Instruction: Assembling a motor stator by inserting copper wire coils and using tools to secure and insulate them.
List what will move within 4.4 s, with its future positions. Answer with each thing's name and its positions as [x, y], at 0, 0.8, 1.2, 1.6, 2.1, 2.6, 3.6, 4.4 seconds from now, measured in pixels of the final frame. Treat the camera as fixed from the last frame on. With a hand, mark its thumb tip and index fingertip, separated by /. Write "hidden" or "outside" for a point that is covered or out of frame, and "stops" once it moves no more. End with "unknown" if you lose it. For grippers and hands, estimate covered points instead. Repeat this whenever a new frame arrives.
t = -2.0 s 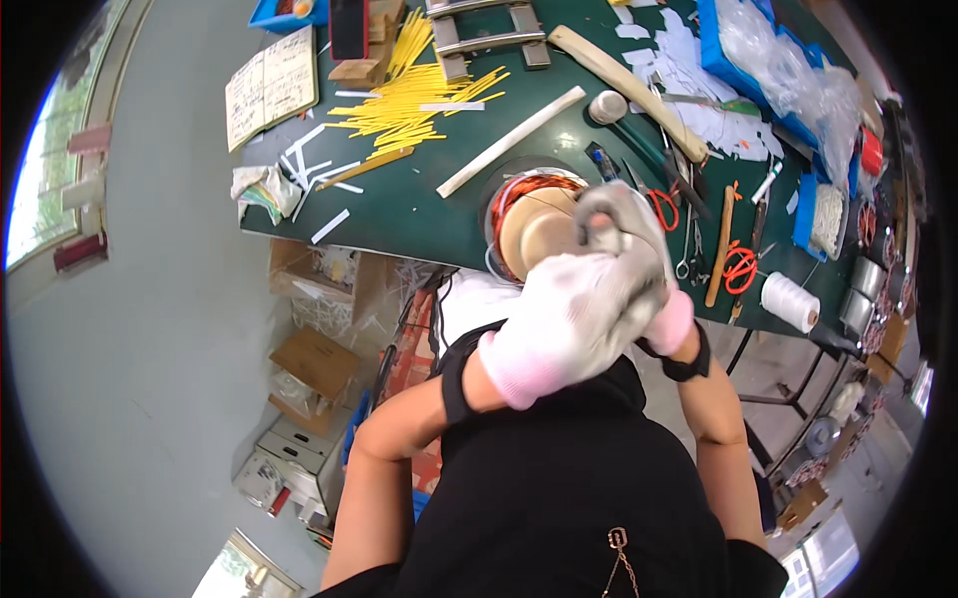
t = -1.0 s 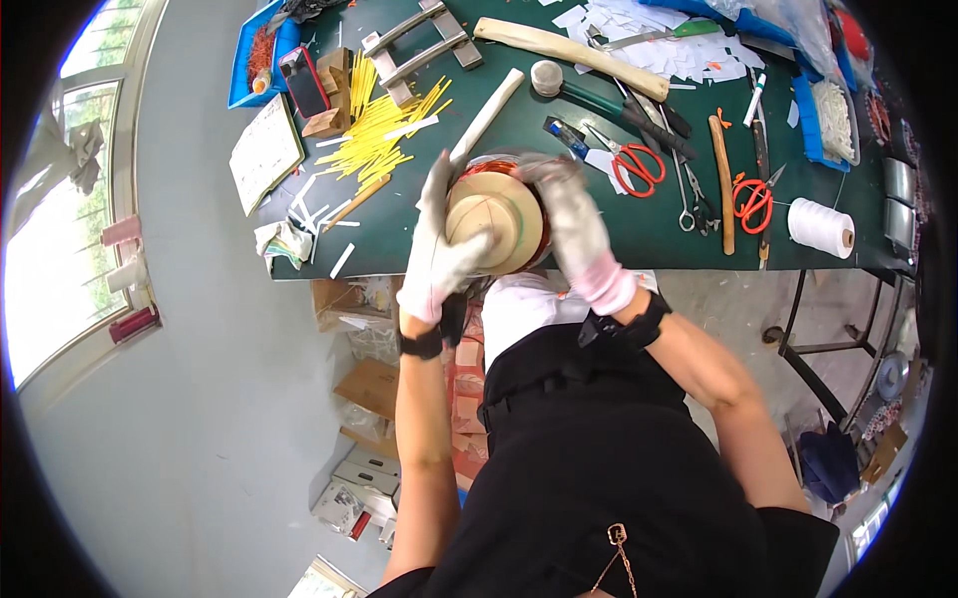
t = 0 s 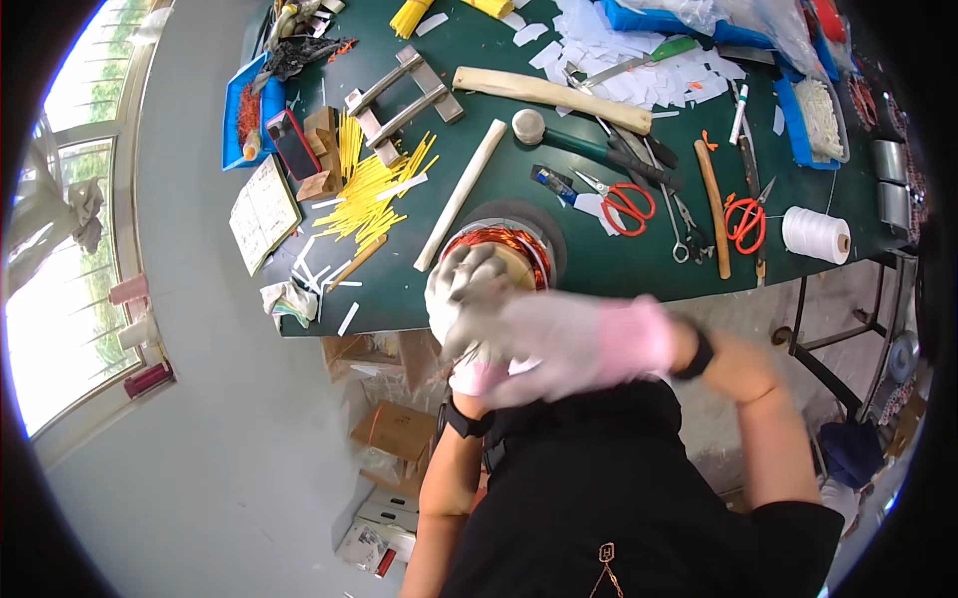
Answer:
round wooden shaping plug: [506, 272] [504, 275] [501, 255] [480, 264] [484, 259] [489, 255] [499, 255] [478, 266]
thick flat wooden stick: [554, 94] [596, 200] [568, 237] [594, 176] stops
long white stick: [461, 193] [461, 193] [461, 193] [461, 193] [474, 163] [510, 237] [506, 208] [514, 227]
left hand: [502, 281]/[491, 256] [491, 288]/[492, 282] [522, 288]/[516, 275] [528, 293]/[526, 282] [526, 295]/[523, 283] [518, 289]/[512, 292] [538, 310]/[527, 309] [535, 326]/[518, 323]
right hand: [481, 359]/[466, 326] [627, 226]/[609, 212] [597, 280]/[597, 265] [562, 174]/[555, 157] [541, 205]/[533, 175] [586, 273]/[592, 275] [569, 246]/[578, 248] [592, 253]/[590, 251]

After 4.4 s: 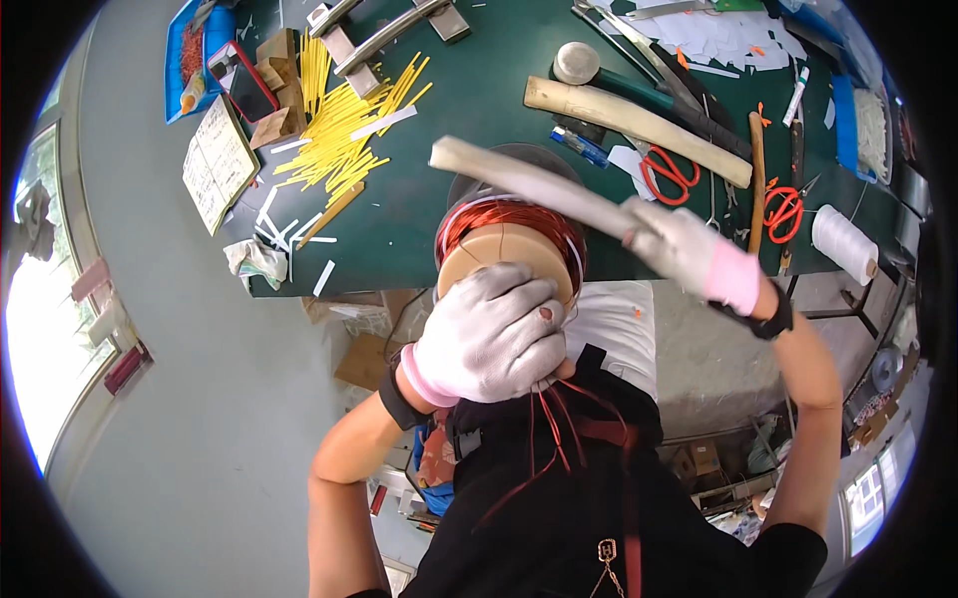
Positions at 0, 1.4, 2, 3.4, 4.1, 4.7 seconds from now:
motor stator with copper windings: [510, 224] [497, 213] [511, 208] [519, 204] [512, 202] [526, 192]
round wooden shaping plug: [504, 263] [492, 259] [506, 255] [514, 242] [508, 252] [521, 237]
long white stick: [539, 187] [469, 194] [628, 114] [496, 167] [484, 133] [567, 148]
left hand: [573, 344]/[551, 335] [564, 357]/[520, 345] [578, 336]/[542, 327] [595, 340]/[585, 300] [577, 352]/[567, 312] [580, 324]/[568, 296]
right hand: [635, 233]/[627, 225] [551, 192]/[573, 183] [627, 238]/[632, 235] [601, 164]/[615, 174] [565, 169]/[589, 177] [643, 223]/[637, 236]

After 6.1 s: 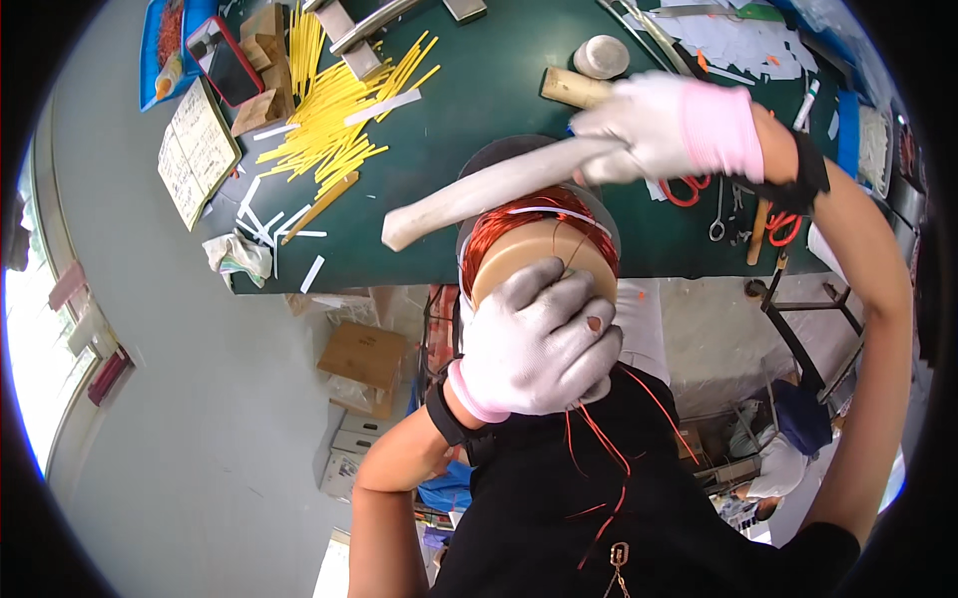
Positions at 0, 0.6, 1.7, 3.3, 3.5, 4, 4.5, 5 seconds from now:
motor stator with copper windings: [539, 217] [542, 215] [562, 248] [546, 224] [530, 216] [523, 213] [521, 206] [549, 256]
round wooden shaping plug: [542, 262] [553, 277] [584, 301] [558, 275] [534, 269] [529, 266] [526, 260] [500, 325]
long white stick: [494, 185] [672, 23] hidden hidden [686, 7] stops
thin metal rod tool: [673, 59] [673, 59] [656, 299] [654, 212] [650, 239] [602, 139] [533, 154] [694, 84]
left hand: [596, 353]/[605, 338] [549, 306]/[566, 280] [598, 335]/[550, 304] [552, 317]/[582, 303] [547, 332]/[573, 316] [558, 365]/[584, 346] [548, 367]/[585, 337] [509, 431]/[509, 331]
right hand: [593, 186]/[614, 164] [735, 114]/[742, 89] [696, 328]/[686, 310] [705, 206]/[721, 202] [704, 237]/[727, 234] [670, 96]/[705, 89] [603, 94]/[627, 66] [548, 324]/[523, 261]

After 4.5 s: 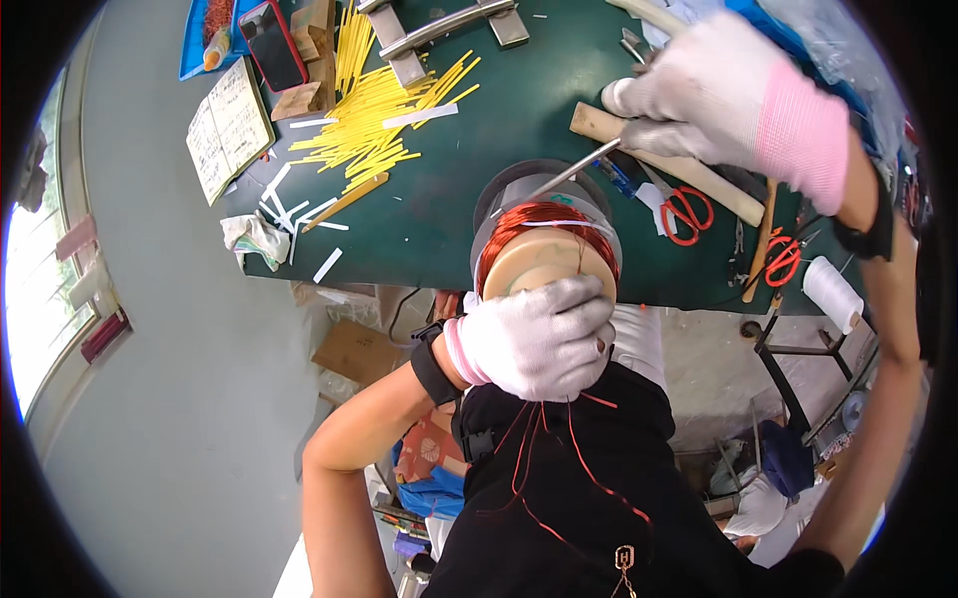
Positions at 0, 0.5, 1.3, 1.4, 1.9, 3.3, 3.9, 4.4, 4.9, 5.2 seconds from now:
motor stator with copper windings: [546, 221] [549, 257] stops
round wooden shaping plug: [548, 269] [532, 317] [556, 279] [543, 291] [579, 25] [590, 31] stops
thin metal rod tool: [566, 175] [709, 125] stops
chair with red patterned cushion: [430, 448] hidden hidden hidden hidden [544, 368] [630, 452] stops
left hand: [555, 371]/[593, 346] [531, 412]/[533, 327] [556, 317]/[567, 256] [544, 332]/[554, 268] [580, 46]/outside [394, 348]/[382, 333] [403, 350]/[399, 343] [388, 359]/[384, 352] [381, 379]/[378, 371] [374, 407]/[368, 399]
right hand: [636, 131]/[659, 108] [562, 329]/[550, 267] [724, 240]/[706, 248] [710, 263]/[685, 271] [687, 291]/[675, 291] [577, 370]/[595, 371] [623, 390]/[632, 377] [573, 556]/[576, 557] [600, 450]/[602, 448] [580, 403]/[588, 405]

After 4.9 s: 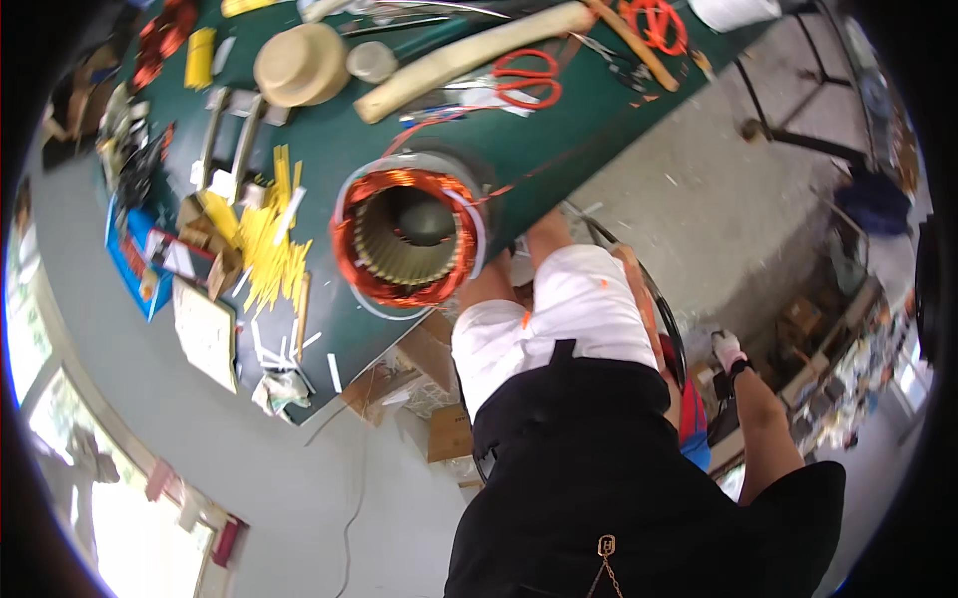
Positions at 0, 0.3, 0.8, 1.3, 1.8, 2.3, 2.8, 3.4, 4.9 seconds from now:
chair with red patterned cushion: [656, 329] [656, 329] [656, 329] [656, 329] [524, 387] [563, 341] [558, 312] stops
left hand: [494, 434]/[488, 429] [504, 462]/[496, 458] [435, 526]/[427, 533] outside [527, 420]/[532, 431] [501, 382]/[498, 385] [481, 364]/[472, 366] [359, 342]/[307, 325] [360, 278]/[367, 268]
right hand: [733, 341]/[735, 339] [678, 316]/[690, 313] [680, 229]/[684, 226] [668, 135]/[674, 132] [699, 225]/[706, 224] [651, 272]/[660, 274] [643, 241]/[652, 239] [620, 196]/[609, 174] unknown

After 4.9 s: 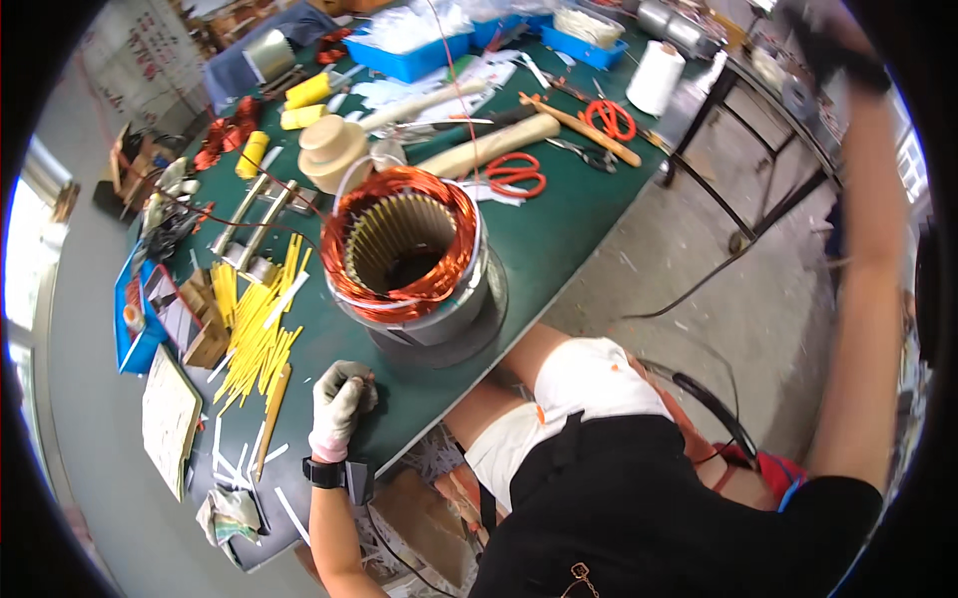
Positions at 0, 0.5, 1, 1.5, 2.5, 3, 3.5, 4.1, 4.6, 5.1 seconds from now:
motor stator with copper windings: [407, 257] [407, 257] [407, 257] [407, 257] [407, 257] [426, 248] [412, 255] [428, 253] [420, 245] [406, 238]
thin metal rod tool: [442, 123] [452, 119] [577, 56] [488, 171] [451, 140] [482, 164] [506, 171] [578, 184] [572, 214] [547, 198]
left hand: [355, 379]/[365, 375] [403, 282]/[355, 188] [510, 151]/[506, 140] [173, 430]/[143, 399] [507, 293]/[483, 250] [451, 311]/[432, 270] [455, 314]/[470, 272] [480, 312]/[469, 293] [484, 297]/[481, 284] [499, 269]/[497, 270]
right hand: outside [463, 124]/[457, 113] [572, 17]/[555, 21] [527, 199]/[519, 194] [471, 184]/[471, 171] [525, 244]/[510, 248] [529, 207]/[524, 206] [620, 225]/[601, 214] [641, 233]/[611, 214] [607, 209]/[577, 200]

